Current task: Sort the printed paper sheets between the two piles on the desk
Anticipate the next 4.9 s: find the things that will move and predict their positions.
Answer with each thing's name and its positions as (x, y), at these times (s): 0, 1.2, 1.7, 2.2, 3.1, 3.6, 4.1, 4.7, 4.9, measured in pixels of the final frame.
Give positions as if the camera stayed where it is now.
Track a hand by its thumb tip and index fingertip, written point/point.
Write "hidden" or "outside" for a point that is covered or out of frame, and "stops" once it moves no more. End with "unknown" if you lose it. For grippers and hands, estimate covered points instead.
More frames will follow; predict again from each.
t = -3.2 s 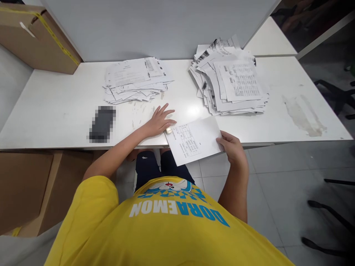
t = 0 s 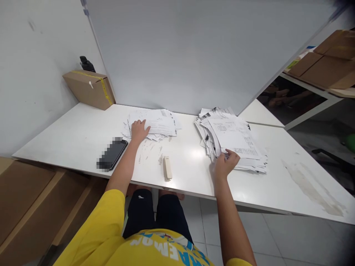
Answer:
printed paper set with title and dark edge marks: (154, 119) (164, 124) (167, 123) (174, 128) stops
left hand: (149, 126)/(144, 119) (147, 125)/(143, 116) (157, 126)/(146, 113) (161, 127)/(154, 113) (160, 130)/(159, 123) stops
right hand: (222, 155)/(225, 150) (171, 141)/(173, 131) (173, 136)/(175, 128) (188, 132)/(190, 126) (189, 133)/(190, 130) stops

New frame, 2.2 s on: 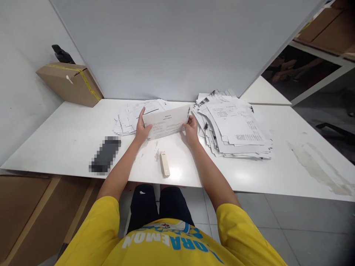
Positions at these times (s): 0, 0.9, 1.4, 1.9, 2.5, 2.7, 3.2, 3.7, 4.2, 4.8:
printed paper set with title and dark edge marks: (167, 122) (166, 122) (166, 121) (167, 121) (165, 121) (167, 122) (195, 185) (195, 195) (193, 190) (195, 190)
left hand: (153, 122)/(144, 106) (153, 124)/(151, 117) (154, 124)/(151, 117) (154, 124)/(151, 116) (155, 122)/(152, 117) (152, 123)/(150, 116) (152, 183)/(147, 166) (160, 175)/(155, 160) (162, 171)/(158, 157) (179, 153)/(180, 142)

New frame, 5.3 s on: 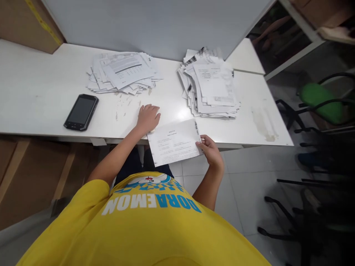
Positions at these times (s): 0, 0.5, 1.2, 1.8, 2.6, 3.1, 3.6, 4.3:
printed paper set with title and dark edge marks: (174, 142) (222, 89) (210, 84) (208, 88) stops
printed paper set with dark table stripe: (128, 70) (128, 70) (128, 70) (127, 70) (138, 84) (155, 96) stops
left hand: (159, 113)/(160, 109) (158, 114)/(161, 111) (158, 114)/(163, 114) (125, 89)/(124, 76) (139, 95)/(145, 93) (138, 100)/(140, 89) (140, 97)/(129, 84) (138, 96)/(134, 89)
right hand: (196, 141)/(197, 139) (227, 109)/(229, 115) (211, 101)/(214, 105) (196, 111)/(196, 113) (190, 112)/(190, 112) (170, 101)/(172, 95) (168, 102)/(172, 96) (169, 102)/(176, 95)

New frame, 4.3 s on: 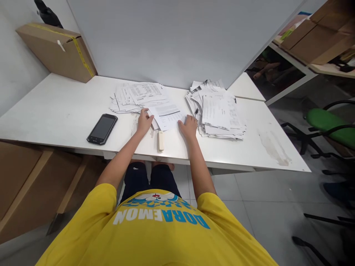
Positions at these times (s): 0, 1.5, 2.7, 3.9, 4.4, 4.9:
printed paper set with dark table stripe: (168, 117) (179, 108) (184, 167) (184, 165) (224, 129) (216, 116)
left hand: (152, 116)/(150, 110) (163, 107)/(165, 107) (167, 141)/(169, 136) (165, 142)/(168, 137) (165, 142)/(168, 138) (157, 135)/(162, 129)
right hand: (180, 121)/(186, 116) (186, 116)/(190, 110) (201, 167)/(200, 162) (201, 164)/(199, 159) (238, 140)/(239, 138) (223, 132)/(217, 130)

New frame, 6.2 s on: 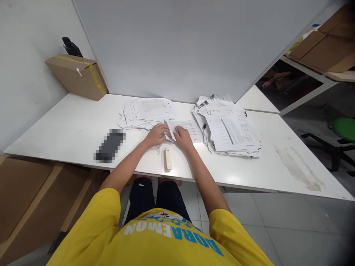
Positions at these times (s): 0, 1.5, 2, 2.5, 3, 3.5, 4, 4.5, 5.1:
printed paper set with dense text: (185, 129) (182, 128) (152, 106) (142, 122) (185, 184) (191, 200) (194, 195) (194, 189) (194, 187)
left hand: (164, 137)/(170, 135) (168, 132)/(166, 124) (142, 118)/(141, 115) (138, 125)/(134, 120) (157, 180)/(159, 168) (167, 199)/(166, 183) (172, 197)/(166, 176) (168, 190)/(163, 171) (170, 177)/(178, 166)
right hand: (174, 132)/(174, 127) (173, 128)/(171, 125) (185, 128)/(186, 124) (175, 130)/(182, 123) (215, 165)/(198, 159) (208, 194)/(205, 180) (209, 189)/(207, 180) (209, 185)/(207, 176) (210, 184)/(207, 175)

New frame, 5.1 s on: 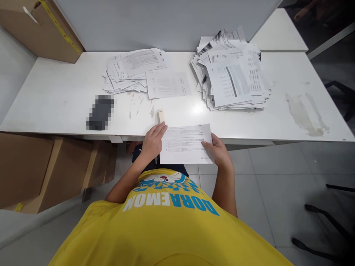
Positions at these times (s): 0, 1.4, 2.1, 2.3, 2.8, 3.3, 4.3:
printed paper set with dense text: (186, 144) (224, 84) (219, 89) (218, 82) (222, 71) (225, 64) (225, 64)
paper sheet with faint print: (168, 83) (165, 84) (166, 83) (165, 80) (162, 83) (140, 60) (153, 72)
left hand: (162, 138)/(169, 127) (154, 98)/(152, 80) (153, 94)/(157, 87) (152, 92)/(156, 86) (151, 90)/(153, 92) (136, 79)/(138, 76) (141, 85)/(138, 76)
right hand: (201, 140)/(200, 133) (228, 98)/(248, 98) (194, 105)/(207, 94) (201, 100)/(211, 88) (205, 81)/(218, 72) (189, 75)/(190, 71) (165, 86)/(168, 77)

